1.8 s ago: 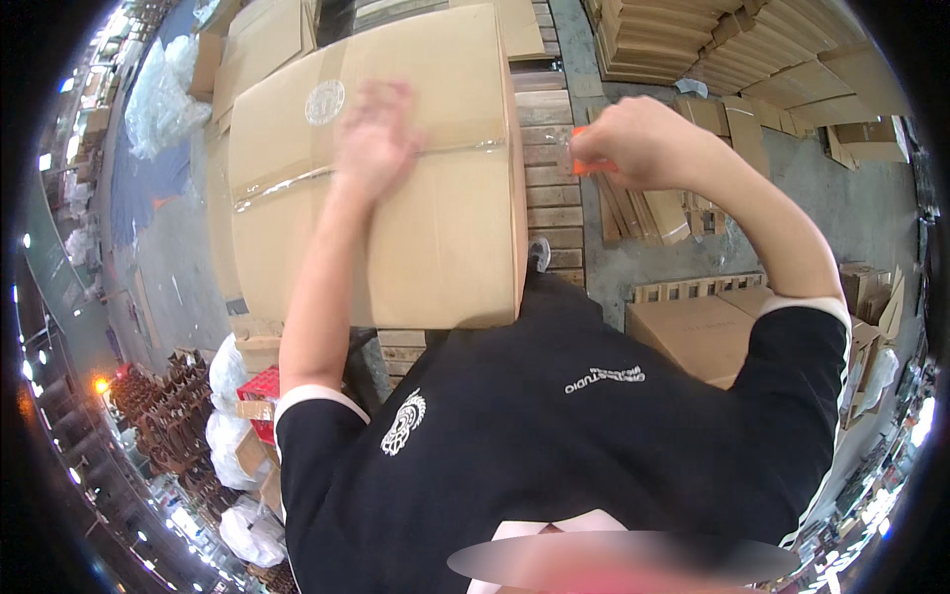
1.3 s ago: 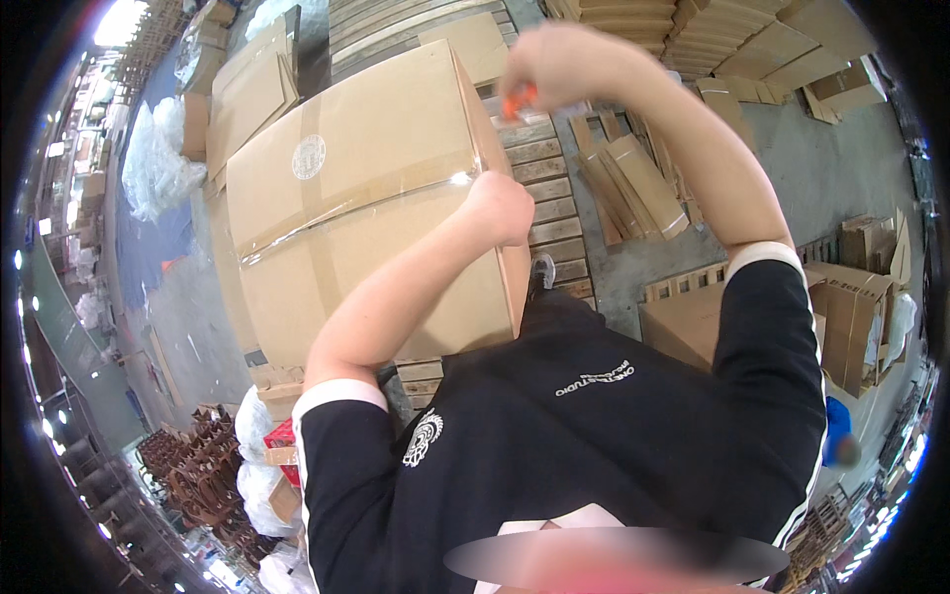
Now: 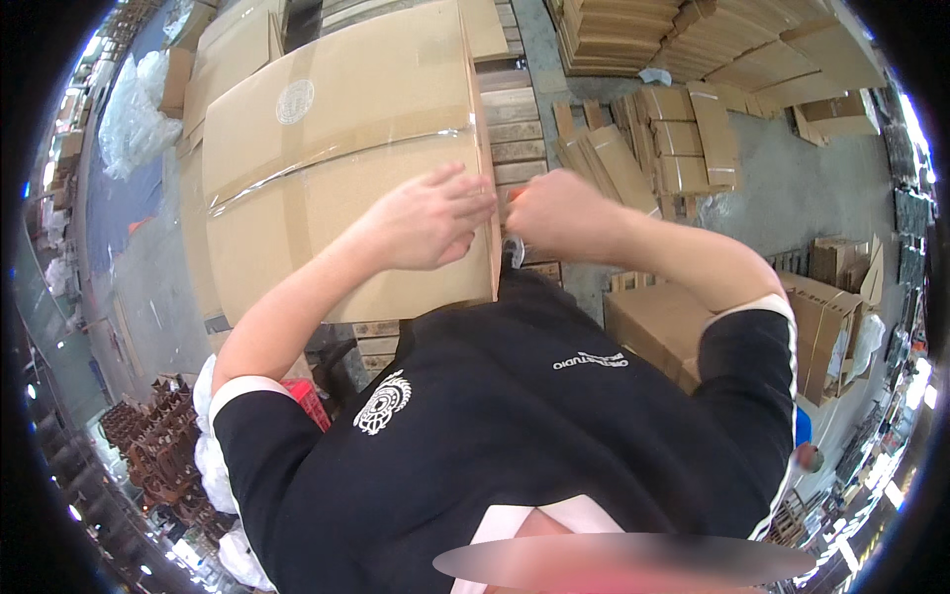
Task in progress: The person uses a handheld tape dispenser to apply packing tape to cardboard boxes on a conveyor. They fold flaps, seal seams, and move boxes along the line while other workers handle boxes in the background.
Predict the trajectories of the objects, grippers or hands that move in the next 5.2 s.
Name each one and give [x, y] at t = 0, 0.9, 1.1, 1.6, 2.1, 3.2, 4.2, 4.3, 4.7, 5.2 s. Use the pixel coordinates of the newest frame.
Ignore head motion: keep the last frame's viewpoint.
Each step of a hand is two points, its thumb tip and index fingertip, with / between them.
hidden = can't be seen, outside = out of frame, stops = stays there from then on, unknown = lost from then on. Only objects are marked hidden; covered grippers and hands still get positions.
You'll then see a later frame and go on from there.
orange tape dispenser: [517, 200] [226, 135] [220, 225] [495, 472] [637, 417] [738, 490] outside outside [237, 538] [258, 585]
left hand: [467, 226]/[481, 206] [206, 259]/[206, 231] [217, 266]/[220, 242] [483, 384]/[468, 359] [600, 434]/[592, 423] [773, 498]/[769, 491] [340, 561]/[302, 537] [291, 550]/[270, 516] [277, 541]/[273, 496] [289, 556]/[274, 544]
right hand: [543, 229]/[543, 229] [206, 123]/[219, 110] [210, 219]/[217, 203] [488, 481]/[493, 467] [638, 414]/[645, 409] [740, 493]/[743, 483] outside outside [237, 539]/[235, 536] [258, 580]/[255, 571]

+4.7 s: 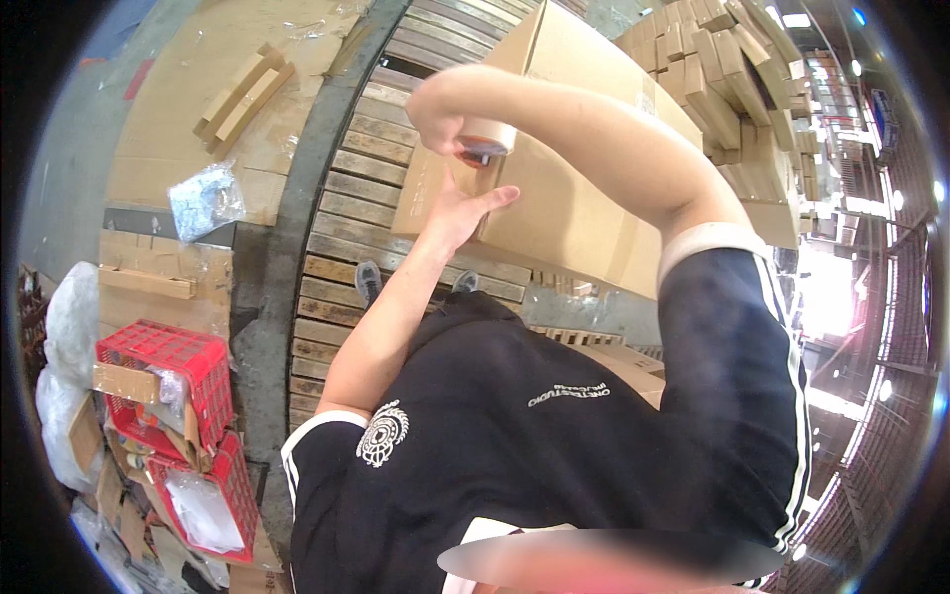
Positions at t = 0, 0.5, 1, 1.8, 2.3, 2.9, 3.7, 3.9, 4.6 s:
orange tape dispenser: [482, 141] [636, 164] outside [611, 14] [632, 33] [673, 75] [622, 305] [639, 280] [620, 325]
left hand: [513, 195]/[469, 167] [537, 218]/[550, 177] [548, 55]/[498, 45] [598, 22]/[613, 16] [606, 6]/[606, 4] [630, 26]/[631, 45] [629, 61]/[621, 61] [631, 44]/[620, 42] [641, 19]/[621, 8]
right hand: [476, 145]/[480, 137] [617, 168]/[609, 156] outside [565, 7]/[569, 8] [668, 14]/[669, 10] [638, 89]/[650, 82] [596, 346]/[636, 323] [612, 318]/[649, 298] [592, 358]/[625, 333]

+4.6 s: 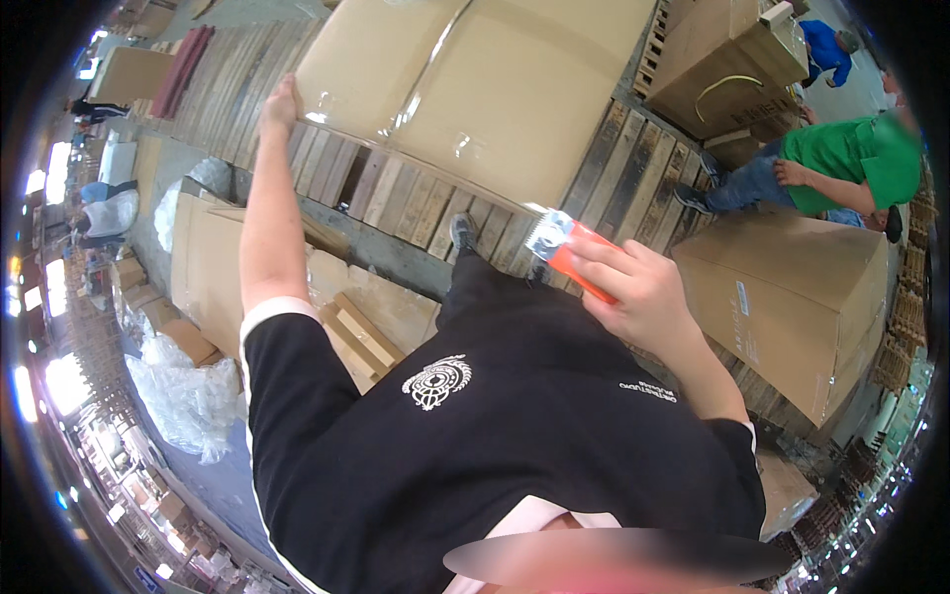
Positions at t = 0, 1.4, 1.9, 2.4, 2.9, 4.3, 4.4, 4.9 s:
orange tape dispenser: [572, 252] [587, 203] [578, 183] [656, 37] [577, 196] [543, 151] [578, 147] outside
large cardboard box with round white logo: [468, 82] [468, 82] [494, 58] [505, 34] [491, 54] [489, 64] [503, 65] [596, 77]
left hand: [290, 75]/[283, 85] [542, 225]/[537, 183] [326, 123]/[322, 110] outside [325, 125]/[333, 111] [323, 100]/[319, 115] [352, 108]/[342, 121] [515, 118]/[521, 112]
right hand: [589, 284]/[574, 262] [609, 222]/[633, 172] [586, 207]/[606, 175] [669, 55]/[689, 42] [600, 204]/[620, 175] [547, 150]/[563, 118] [582, 152]/[598, 124] outside

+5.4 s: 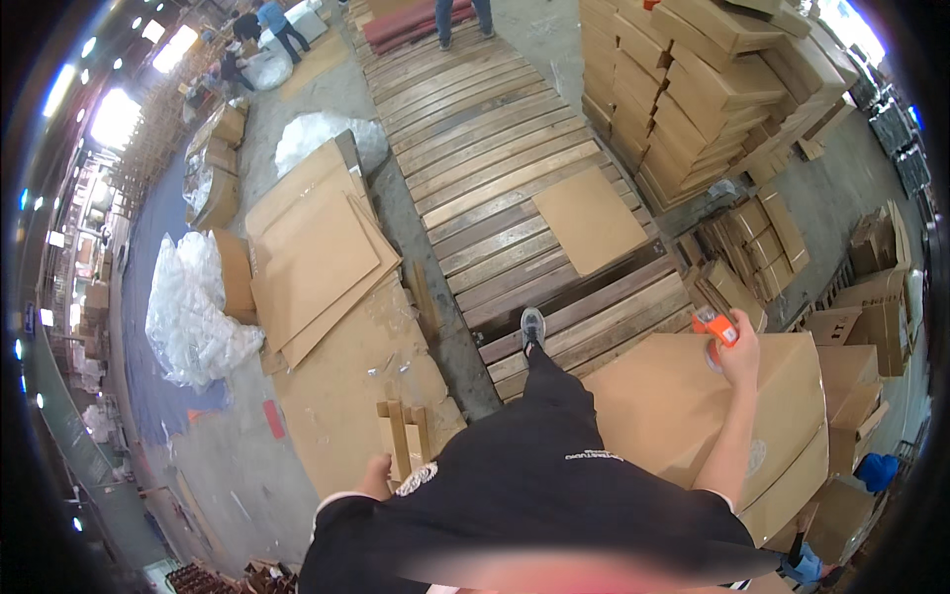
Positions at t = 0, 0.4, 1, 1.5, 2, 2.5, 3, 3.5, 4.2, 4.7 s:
orange tape dispenser: [715, 331] [629, 306] [616, 257] [581, 156] [544, 77] [537, 96] [529, 114] [479, 77] [539, 98] outside
left hand: [391, 451]/[394, 460] [456, 344]/[454, 345] [427, 381]/[428, 388] [434, 286]/[433, 297] [429, 269]/[431, 282] [403, 193]/[401, 202] [411, 186]/[408, 196] [410, 191]/[414, 197] [378, 16]/[383, 19] [376, 3]/[388, 2]
right hand: [723, 337]/[731, 308] [636, 313]/[638, 288] [610, 263]/[610, 253] [593, 311]/[598, 316] [548, 81]/[555, 71] [572, 221]/[581, 231] [522, 108]/[532, 110] [476, 75]/[481, 71] [536, 92]/[548, 91] outside

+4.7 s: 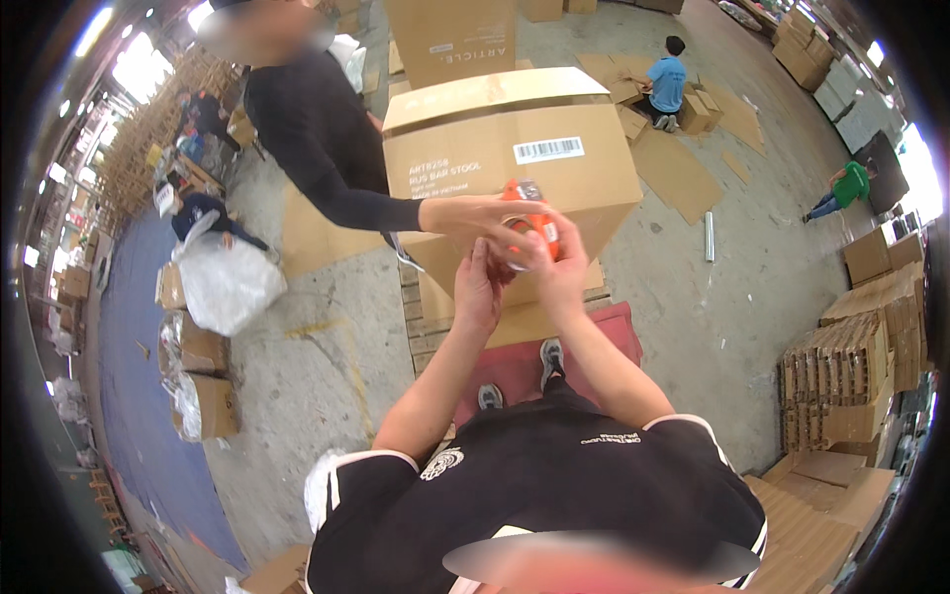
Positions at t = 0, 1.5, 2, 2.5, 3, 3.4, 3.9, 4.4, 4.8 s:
tall cardboard bar stool box with barcode label: [509, 171] [507, 217] [504, 210] [507, 225] [527, 194] [528, 191] [533, 200] [551, 191] [545, 184]
left hand: [460, 242]/[484, 233] [378, 350]/[387, 357] [476, 233]/[453, 209] [456, 227]/[455, 215] [320, 193]/[316, 178] [321, 196]/[317, 180] [333, 187]/[328, 171] [405, 187]/[401, 165] [520, 228]/[520, 192]
right hand: [533, 233]/[546, 211] [621, 296]/[614, 291] [554, 290]/[554, 279] [509, 262]/[509, 251] [621, 143]/[629, 147] [650, 138]/[656, 137] [654, 143]/[656, 142] [673, 140]/[681, 138] [648, 130]/[654, 127]

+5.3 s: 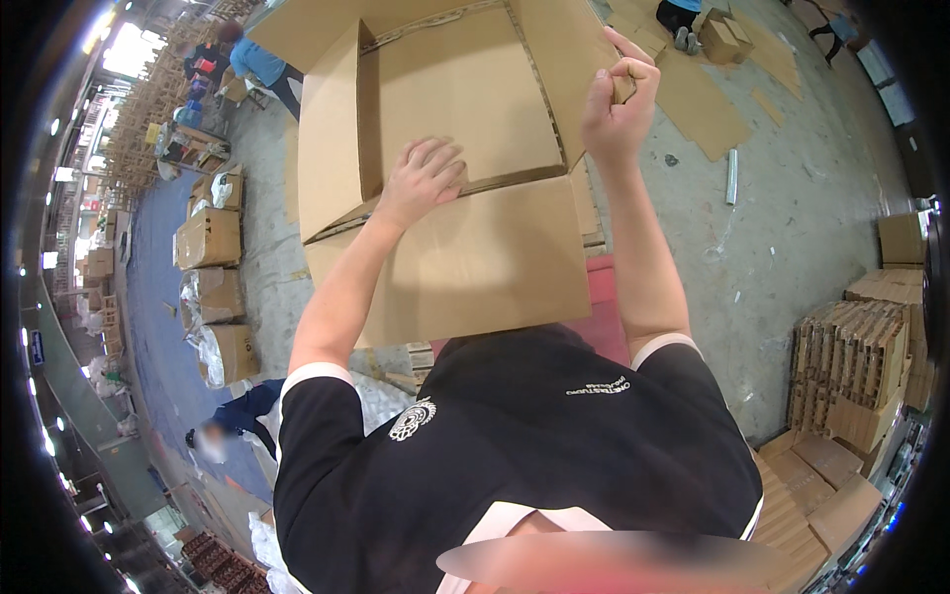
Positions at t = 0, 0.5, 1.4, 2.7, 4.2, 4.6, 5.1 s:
tall cardboard bar stool box with barcode label: [448, 163] [439, 166] [437, 179] [465, 128] [461, 168] [476, 172] [460, 133]
flat cardboard insert panel: [460, 97] [445, 95] [423, 133] [423, 133] hidden hidden hidden
left hand: [458, 182]/[456, 163] [441, 176]/[449, 159] [308, 175]/[289, 151] [438, 230]/[418, 210] [472, 234]/[460, 202] [465, 237]/[467, 215] [283, 59]/[268, 63]
right hand: [602, 73]/[607, 68] [601, 66]/[611, 62] [617, 96]/[627, 96] [527, 138]/[531, 120] [614, 217]/[633, 203] [680, 325]/[657, 310] [508, 164]/[534, 133]

